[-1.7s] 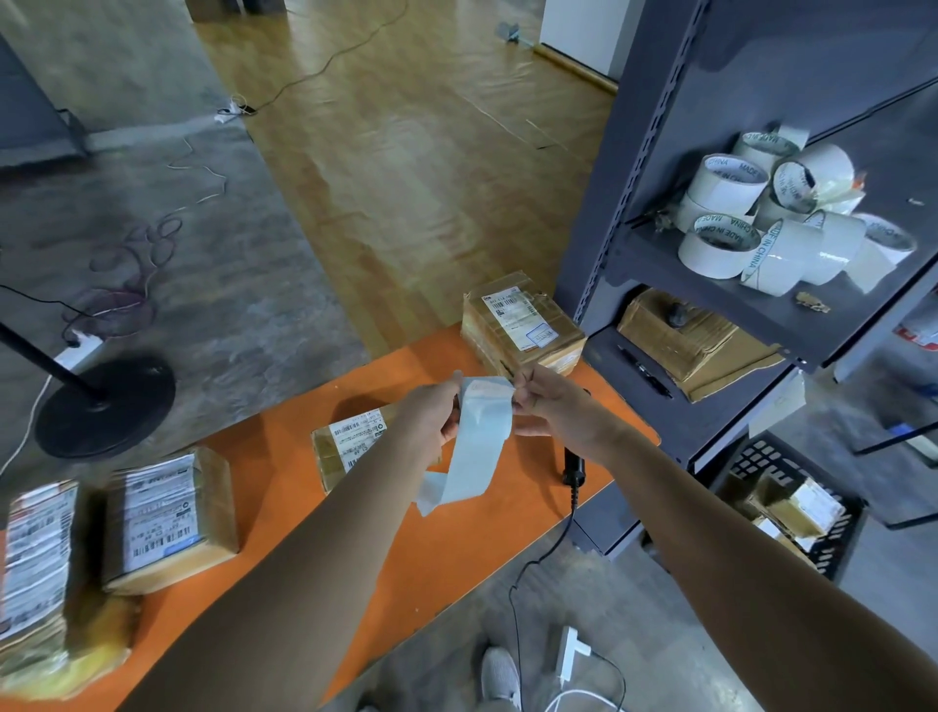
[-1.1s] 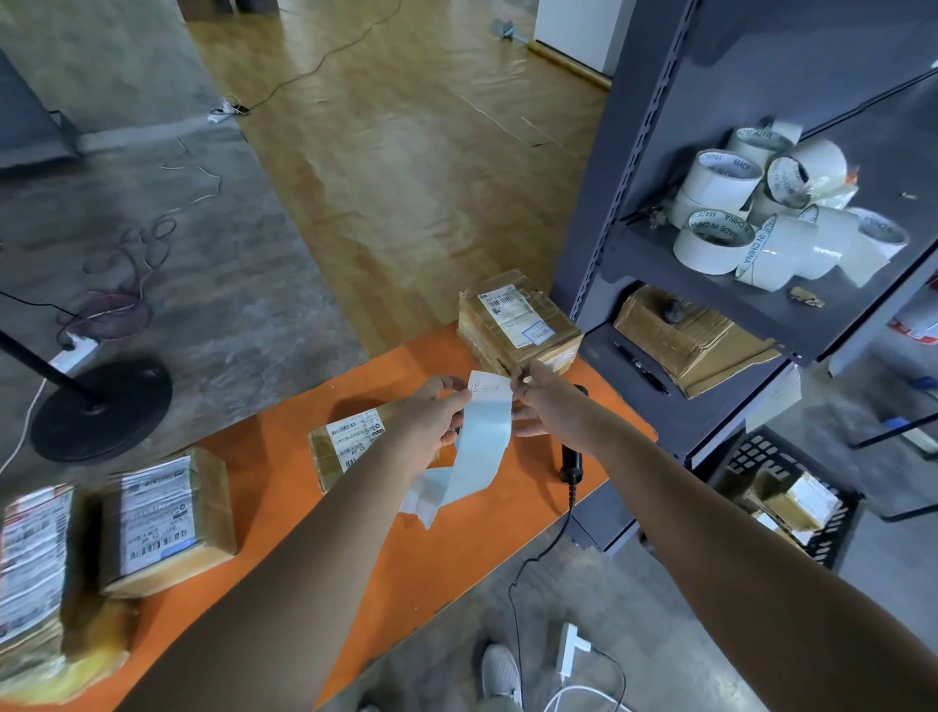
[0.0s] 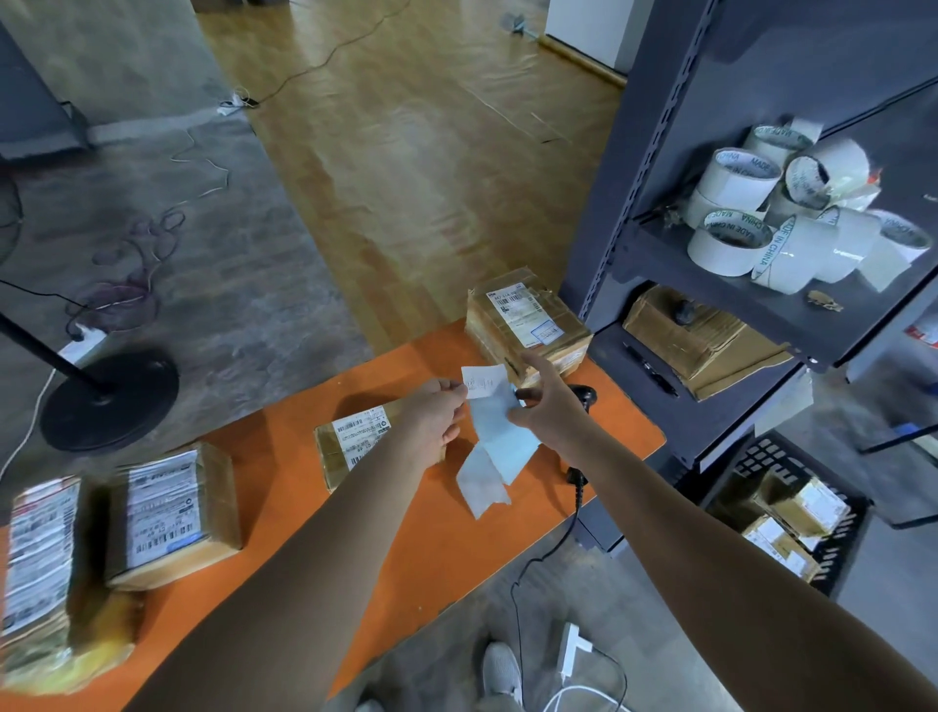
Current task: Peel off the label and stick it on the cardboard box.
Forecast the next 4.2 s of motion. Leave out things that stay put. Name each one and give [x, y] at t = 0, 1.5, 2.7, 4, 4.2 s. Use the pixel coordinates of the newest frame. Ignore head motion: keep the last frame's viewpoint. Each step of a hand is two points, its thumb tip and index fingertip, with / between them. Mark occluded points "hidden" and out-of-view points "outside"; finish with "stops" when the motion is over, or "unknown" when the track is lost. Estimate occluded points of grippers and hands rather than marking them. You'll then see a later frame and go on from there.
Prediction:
small white label: [484, 382] [422, 428] [413, 438] [415, 437] [406, 435]
left hand: [463, 391]/[466, 390] [397, 456]/[407, 440] [391, 472]/[392, 448] [357, 450]/[322, 428] [349, 443]/[326, 434]
right hand: [509, 415]/[518, 355] [443, 414]/[443, 422] [438, 419]/[442, 433] [426, 412]/[438, 428] [417, 405]/[430, 418]

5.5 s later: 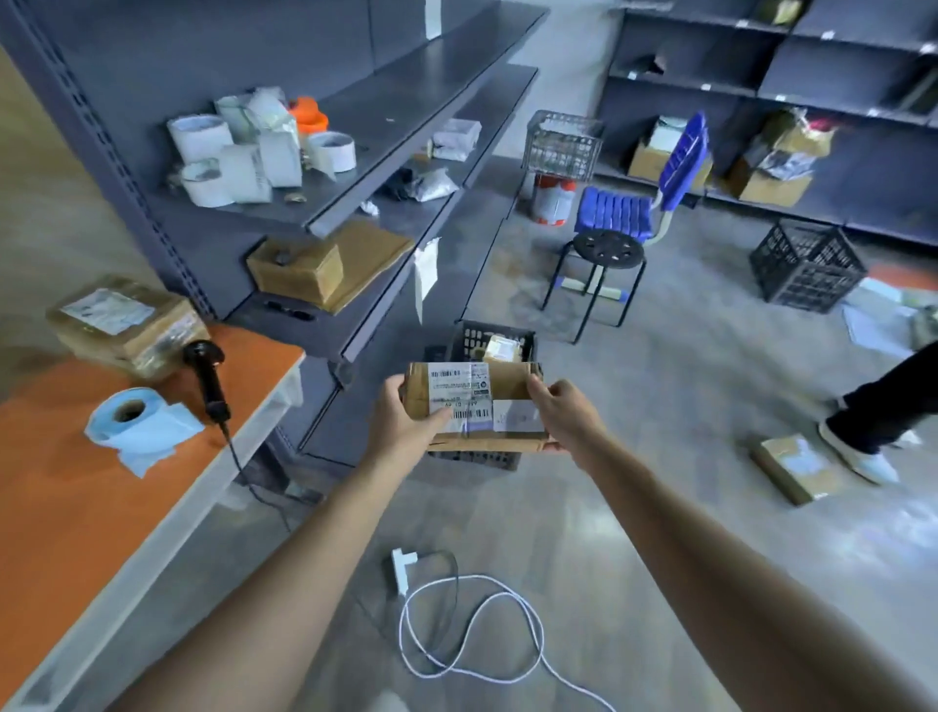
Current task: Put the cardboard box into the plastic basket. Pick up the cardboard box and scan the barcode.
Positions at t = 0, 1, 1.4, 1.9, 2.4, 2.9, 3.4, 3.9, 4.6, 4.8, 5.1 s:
flat oblong cardboard box: [475, 405] [507, 342] [495, 383] stops
small white label: [516, 415] [527, 352] [510, 390] stops
left hand: [447, 409]/[417, 382] [496, 339]/[477, 329] [488, 379]/[465, 364] [488, 382]/[461, 368] [507, 321]/[473, 302] [512, 317]/[459, 295] [351, 385]/[254, 380] [7, 503]/outside outside outside outside
right hand: [526, 373]/[535, 400] [529, 325]/[535, 339] [512, 369]/[519, 384] [512, 370]/[521, 376] [527, 301]/[531, 285] [531, 293]/[517, 267] [364, 350]/[342, 311] [13, 449]/[35, 398] outside outside outside

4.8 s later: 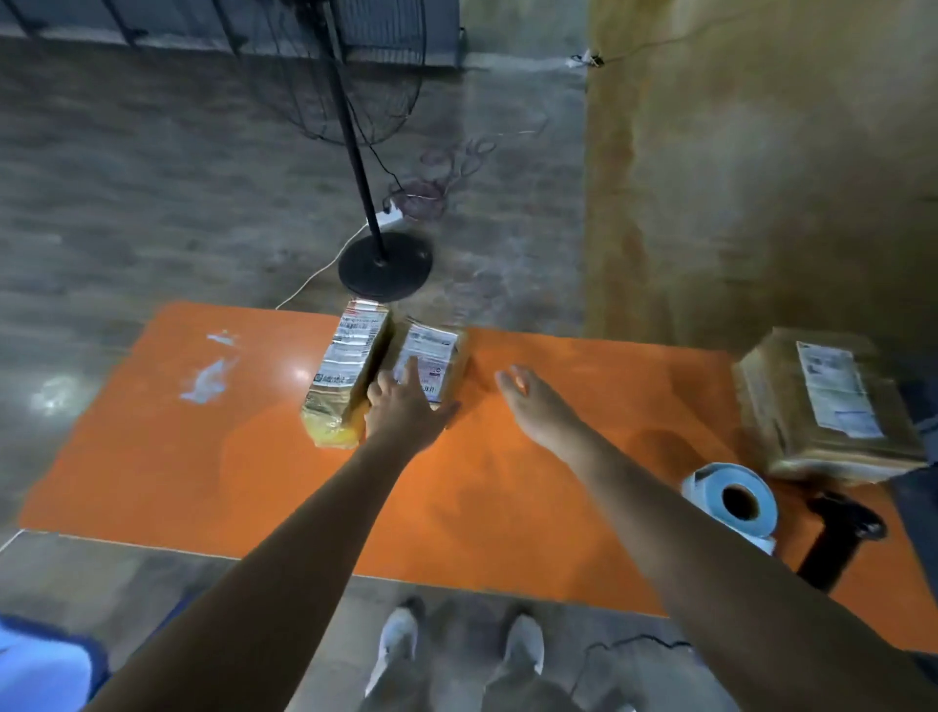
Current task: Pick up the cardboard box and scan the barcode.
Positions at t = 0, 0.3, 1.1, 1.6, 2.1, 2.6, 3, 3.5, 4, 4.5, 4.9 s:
squarish cardboard box with barcode label: [425, 364] [428, 372] [567, 438] [565, 436] [558, 437] [558, 437] [563, 438] [566, 426] [562, 372] [519, 316] [505, 318]
black barcode scanner: [837, 537] [837, 537] [837, 537] [837, 537] [835, 550] [851, 529] [700, 451] [640, 423] [652, 366] [629, 389] [619, 397]
left hand: [458, 399]/[405, 352] [435, 392]/[395, 358] [555, 470]/[528, 420] [622, 461]/[599, 401] [769, 538]/[749, 460] [696, 497]/[669, 422] [585, 437]/[538, 391] [551, 415]/[528, 418] [554, 378]/[539, 377] [527, 327]/[509, 310] [510, 332]/[496, 313]
right hand: [497, 372]/[510, 367] [465, 365]/[470, 373] [603, 430]/[604, 432] [710, 462]/[702, 463] [837, 531]/[870, 550] [834, 523]/[833, 525] [676, 444]/[676, 465] [614, 414]/[615, 429] [625, 364]/[625, 377] [602, 390]/[602, 403] [591, 397]/[589, 409]

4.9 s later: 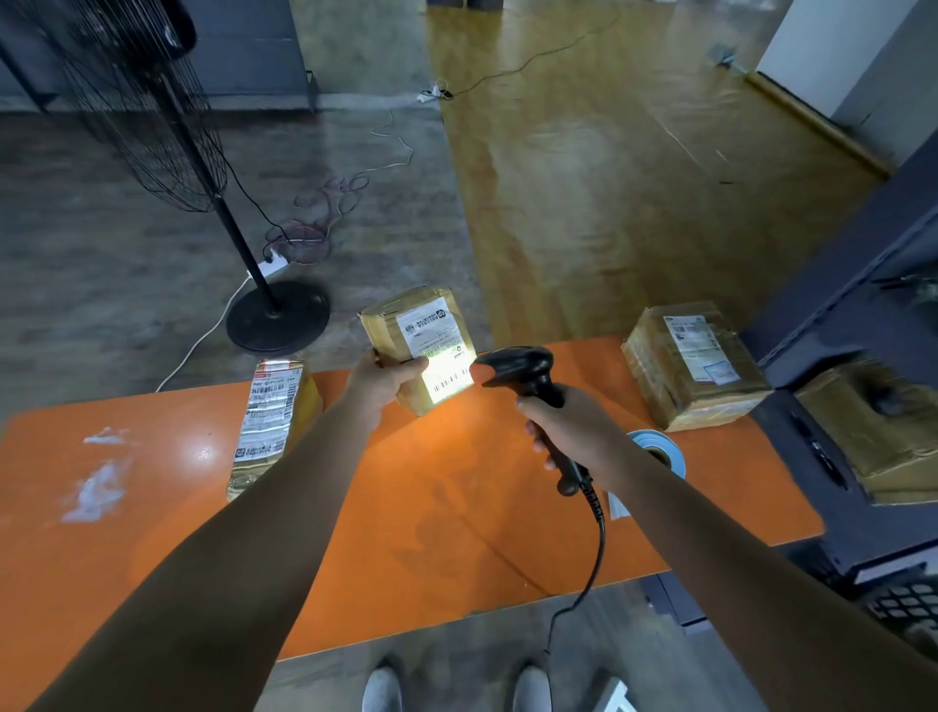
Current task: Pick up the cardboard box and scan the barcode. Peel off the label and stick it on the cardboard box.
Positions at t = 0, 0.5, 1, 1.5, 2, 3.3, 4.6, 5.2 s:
blue label roll: [655, 457] [655, 457] [655, 457] [655, 457] [655, 457] [644, 453] [615, 402] [606, 408]
squarish cardboard box with barcode label: [422, 348] [450, 378] [508, 444] stops
black barcode scanner: [539, 398] [561, 406] [608, 444] [726, 439] [783, 465] [774, 461] stops
small white label: hidden hidden hidden hidden hidden hidden [611, 372] [604, 396]
left hand: [430, 360]/[412, 346] [453, 381]/[433, 384] [495, 433]/[478, 447] [607, 414]/[567, 371] [684, 440]/[644, 393] [606, 438]/[587, 410] [597, 372]/[591, 387] [584, 379]/[583, 389]
right hand: [516, 404]/[517, 414] [536, 408]/[538, 418] [578, 437]/[582, 451] [676, 423]/[676, 445] [724, 453]/[722, 469] [605, 448]/[644, 442] [623, 415]/[639, 389] [626, 390]/[622, 371]

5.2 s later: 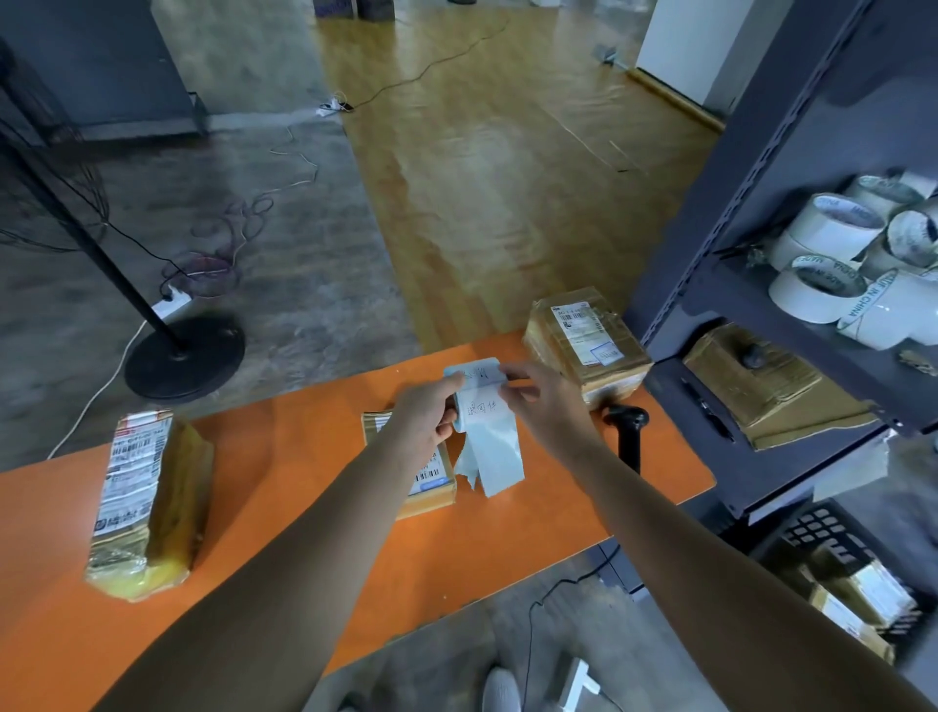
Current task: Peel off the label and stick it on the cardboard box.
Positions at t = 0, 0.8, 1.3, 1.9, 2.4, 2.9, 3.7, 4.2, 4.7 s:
blue label roll: [485, 408] [473, 413] [490, 428] [503, 444] [510, 445] [525, 446] [524, 454] stops
small white label: [485, 396] [500, 400] [473, 404] [478, 411] [479, 405] [457, 412] [438, 427] [409, 419] [427, 413]
left hand: [465, 382]/[465, 393] [456, 382]/[453, 393] [469, 389]/[473, 401] [454, 408]/[458, 412] [452, 409]/[461, 416] [439, 431]/[441, 431] [418, 444]/[427, 444] [380, 436]/[389, 436] [367, 436]/[372, 438]
right hand: [503, 388]/[498, 369] [523, 407]/[521, 404] [493, 407]/[494, 407] [492, 414]/[494, 415] [516, 422]/[522, 406] [528, 445]/[516, 392] [469, 413]/[470, 419] [435, 405]/[433, 420] [452, 396]/[452, 412]

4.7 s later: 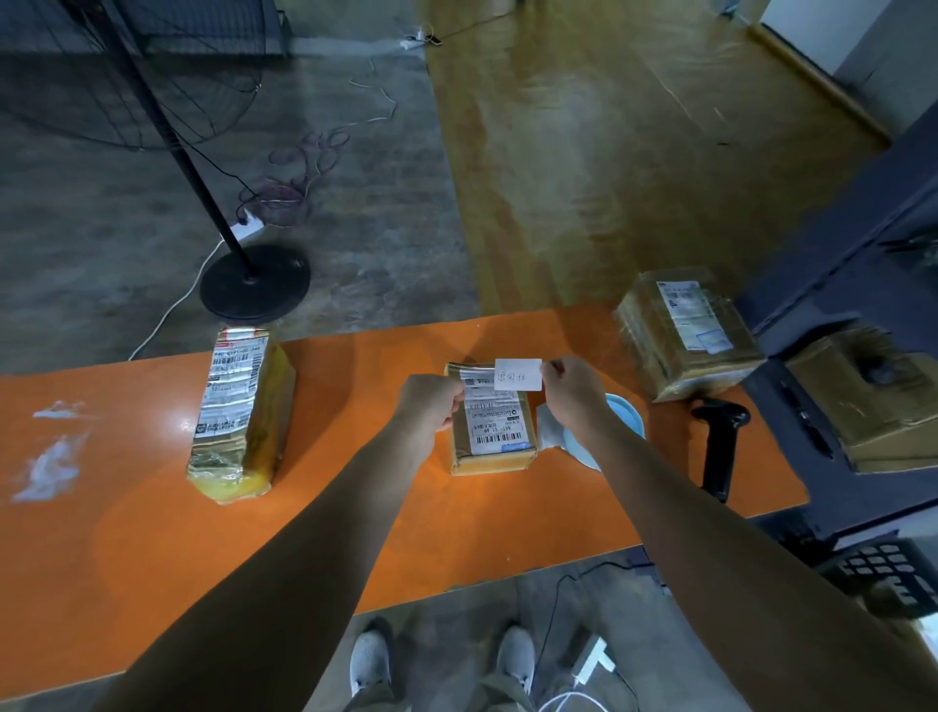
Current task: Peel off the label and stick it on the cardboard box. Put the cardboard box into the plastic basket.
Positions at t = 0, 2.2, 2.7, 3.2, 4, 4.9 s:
squarish cardboard box with barcode label: [491, 418] [518, 430] [689, 627] outside outside outside
small white label: [517, 374] [534, 386] [750, 590] outside outside outside
right hand: [547, 361]/[544, 377] [550, 374]/[564, 405] [801, 591]/[783, 625] outside outside outside

